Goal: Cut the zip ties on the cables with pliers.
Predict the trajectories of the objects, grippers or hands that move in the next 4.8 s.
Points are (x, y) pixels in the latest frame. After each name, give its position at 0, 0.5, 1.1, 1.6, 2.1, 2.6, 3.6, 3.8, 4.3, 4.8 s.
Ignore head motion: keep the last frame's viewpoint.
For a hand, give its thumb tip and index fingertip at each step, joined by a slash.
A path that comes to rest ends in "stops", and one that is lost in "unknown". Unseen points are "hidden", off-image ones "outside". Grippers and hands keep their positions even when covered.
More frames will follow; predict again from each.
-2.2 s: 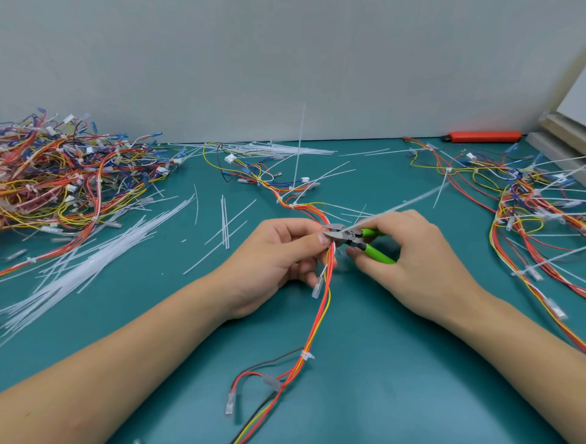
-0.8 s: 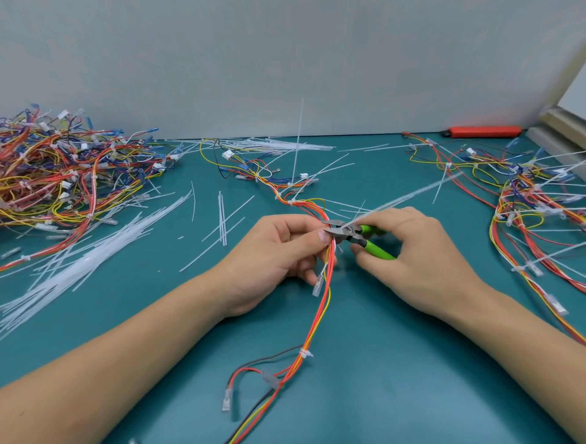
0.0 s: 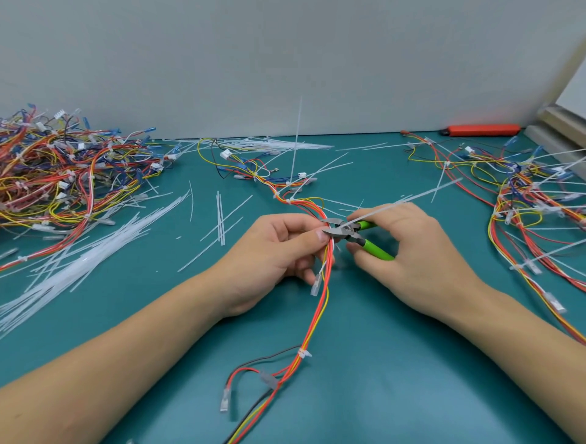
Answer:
green-handled cutting pliers: (352, 234) (354, 236) (352, 235) (352, 232) (351, 234) (352, 228) (356, 222) (357, 219) (344, 223) (345, 218)
red and yellow cable harness with zip ties: (329, 246) (329, 246) (330, 247) (326, 244) (326, 245) (326, 241) (326, 233) (327, 234) (332, 242) (322, 231)
left hand: (325, 237)/(335, 244) (328, 237)/(333, 246) (327, 237)/(332, 248) (323, 234)/(327, 246) (324, 235)/(330, 246) (323, 228)/(326, 238) (317, 218)/(327, 225) (318, 217)/(332, 225) (320, 225)/(338, 231) (316, 216)/(333, 224)
right hand: (353, 248)/(346, 226) (352, 246)/(359, 244) (358, 252)/(341, 230) (348, 248)/(342, 234) (361, 267)/(353, 206) (367, 261)/(363, 230) (359, 241)/(332, 256) (363, 230)/(360, 241) (353, 233)/(339, 229) (332, 272)/(340, 227)

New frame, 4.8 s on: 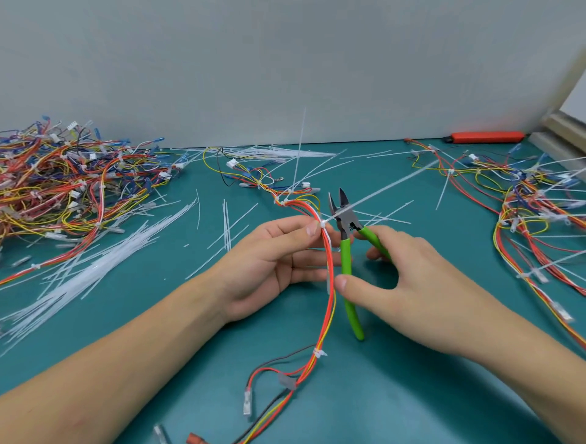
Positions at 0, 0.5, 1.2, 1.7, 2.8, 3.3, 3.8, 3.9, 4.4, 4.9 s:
red and yellow cable harness with zip ties: (327, 240) (319, 234) (309, 230) (319, 248) stops
left hand: (321, 226)/(338, 233) (311, 219)/(324, 223) (304, 217)/(317, 225) (322, 233)/(330, 245) (322, 235)/(333, 244) (320, 235)/(332, 244) stops
right hand: (337, 281)/(345, 236) (374, 268)/(363, 235) (381, 267)/(357, 234) (363, 265)/(361, 230) (360, 256)/(364, 221) (358, 255)/(366, 233) (359, 256)/(365, 222) (357, 257)/(366, 236) (357, 257)/(362, 224) (357, 255)/(363, 241)

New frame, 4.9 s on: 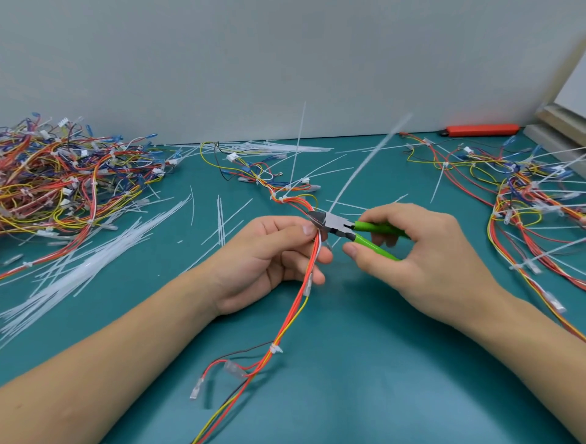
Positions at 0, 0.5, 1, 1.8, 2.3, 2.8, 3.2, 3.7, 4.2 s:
right hand: (350, 248)/(356, 234) (350, 247)/(356, 237) (350, 249)/(352, 227) (348, 247)/(354, 217) (343, 245)/(354, 236) (347, 247)/(351, 222) (348, 246)/(363, 248) (348, 251)/(361, 235) (349, 243)/(362, 227)

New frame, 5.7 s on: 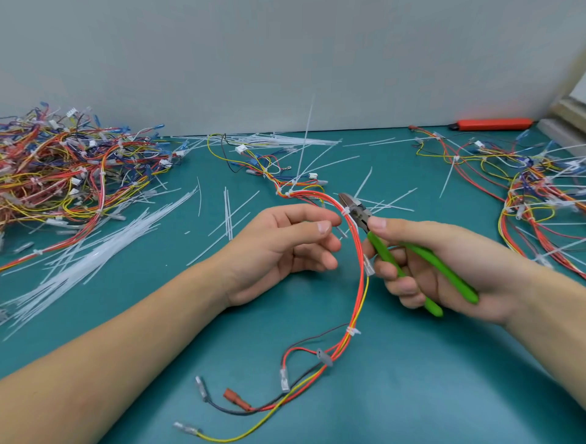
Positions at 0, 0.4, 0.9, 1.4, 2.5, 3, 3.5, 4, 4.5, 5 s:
green-handled cutting pliers: (365, 222) (354, 229) (356, 229) (363, 222) (358, 233) (359, 223) (357, 222) (358, 226) (361, 228) (361, 231)
red and yellow cable harness with zip ties: (354, 231) (346, 243) (336, 237) (329, 236) (329, 245) (329, 238) (329, 237) (332, 242) stops
left hand: (327, 228)/(339, 223) (335, 231)/(339, 237) (329, 221)/(332, 232) (325, 225)/(335, 234) (328, 240)/(327, 253) (327, 227)/(340, 236) (326, 226)/(340, 234) (330, 228)/(340, 239) (330, 232)/(331, 239) (333, 235)/(334, 240)
right hand: (372, 228)/(363, 256) (346, 241)/(360, 270) (353, 246)/(355, 248) (361, 246)/(361, 223) (356, 254)/(360, 248) (360, 239)/(357, 231) (358, 232)/(358, 238) (356, 234)/(378, 254) (355, 239)/(362, 244) (356, 241)/(377, 253)

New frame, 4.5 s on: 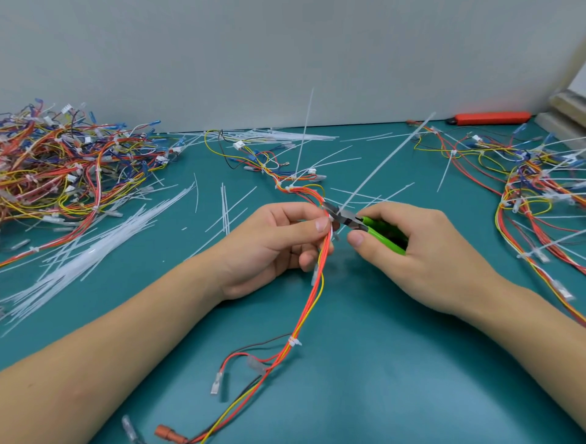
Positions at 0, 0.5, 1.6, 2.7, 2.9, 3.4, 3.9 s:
right hand: (352, 233)/(358, 238) (353, 235)/(374, 247) (353, 233)/(362, 241) (351, 232)/(376, 239) (353, 232)/(355, 213) (353, 229)/(362, 226) (352, 231)/(355, 215)

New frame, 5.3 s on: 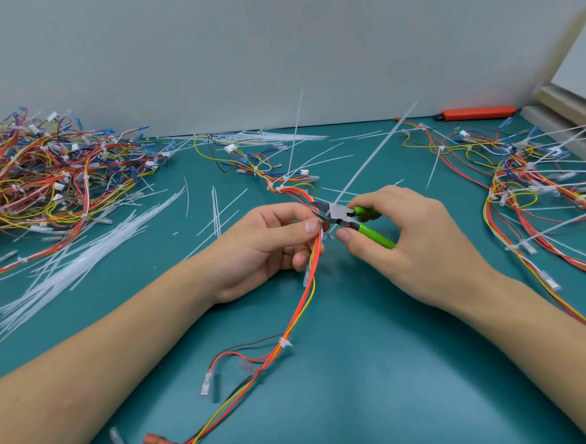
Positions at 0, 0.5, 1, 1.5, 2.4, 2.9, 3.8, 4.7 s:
red and yellow cable harness with zip ties: (319, 238) (317, 237) (314, 238) (331, 229) (329, 236) (320, 237) (313, 234) (316, 236)
right hand: (342, 231)/(347, 214) (342, 226)/(357, 225) (332, 229)/(352, 221) (338, 227)/(363, 251) (344, 232)/(364, 243) (339, 235)/(359, 237) (340, 236)/(347, 221) (335, 233)/(346, 230)

